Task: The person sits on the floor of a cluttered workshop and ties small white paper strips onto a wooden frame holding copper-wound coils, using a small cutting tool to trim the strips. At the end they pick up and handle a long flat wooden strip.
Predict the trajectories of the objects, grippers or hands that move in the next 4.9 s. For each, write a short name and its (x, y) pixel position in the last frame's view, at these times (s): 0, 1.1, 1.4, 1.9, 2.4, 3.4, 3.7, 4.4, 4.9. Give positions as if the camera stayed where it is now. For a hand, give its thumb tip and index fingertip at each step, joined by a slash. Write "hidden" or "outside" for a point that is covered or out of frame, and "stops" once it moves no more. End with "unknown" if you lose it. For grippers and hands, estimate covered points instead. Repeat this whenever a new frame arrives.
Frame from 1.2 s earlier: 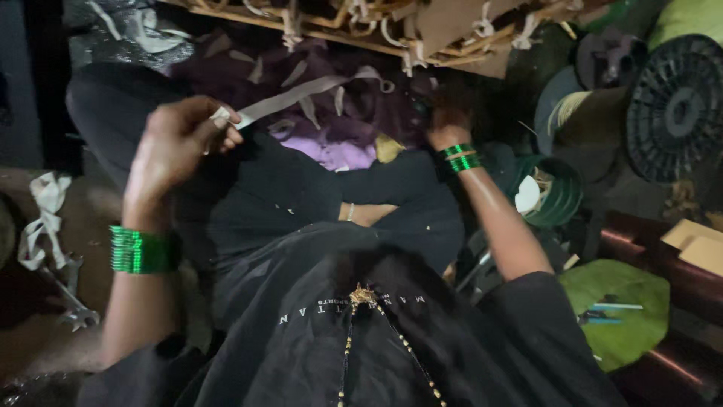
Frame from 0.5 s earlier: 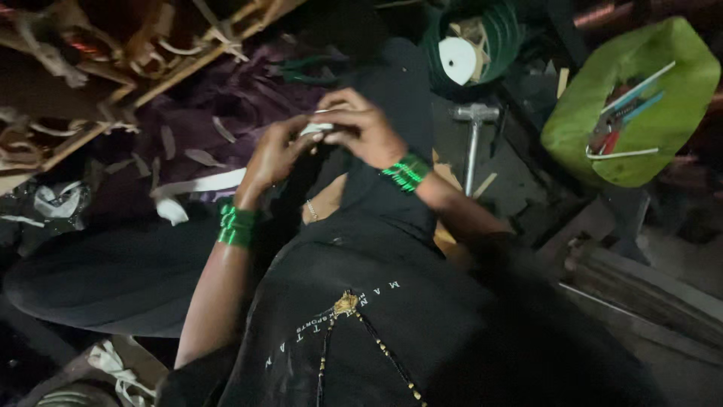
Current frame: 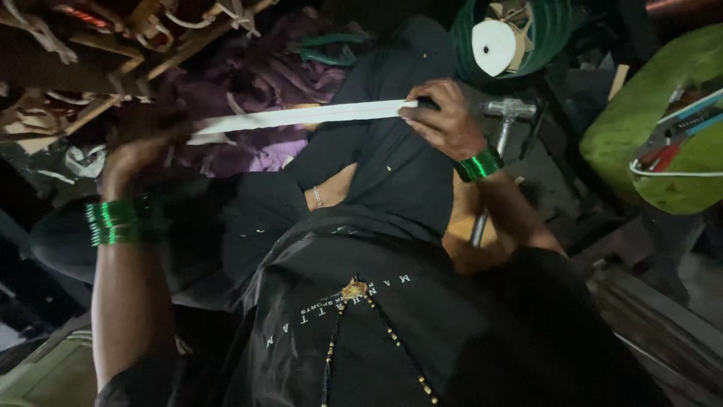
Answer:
white tape strip: (299, 115) (283, 114) (291, 105) (306, 102) (318, 106) (334, 112) (361, 114) (350, 110) (356, 113)
left hand: (191, 129)/(197, 121) (185, 109)/(180, 101) (197, 112)/(192, 107) (220, 113)/(215, 109) (245, 109)/(238, 104) (285, 112)/(280, 103) (310, 113)/(311, 107) (328, 108)/(327, 104) (338, 109)/(339, 104)
right hand: (413, 120)/(405, 107) (401, 113)/(385, 98) (406, 121)/(389, 110) (393, 114)/(382, 100) (395, 112)/(382, 96) (387, 129)/(373, 120) (409, 126)/(410, 110) (375, 130)/(362, 113) (375, 130)/(365, 111)

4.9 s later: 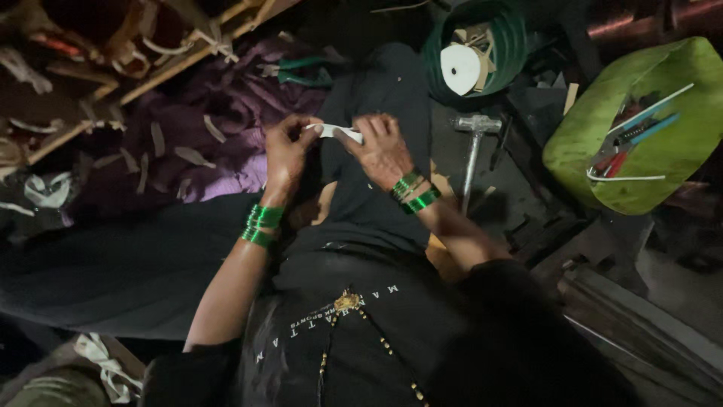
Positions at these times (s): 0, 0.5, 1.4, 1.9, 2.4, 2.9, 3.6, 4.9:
long flat tan strip: hidden hidden hidden hidden (392, 142) (308, 139) (329, 132) (353, 118)
left hand: (318, 129)/(318, 124) (334, 125)/(330, 123) (292, 142)/(297, 137) (296, 131)/(299, 119) (360, 189)/(365, 160) (235, 163)/(225, 141) (321, 132)/(313, 116) (235, 119)/(211, 106)

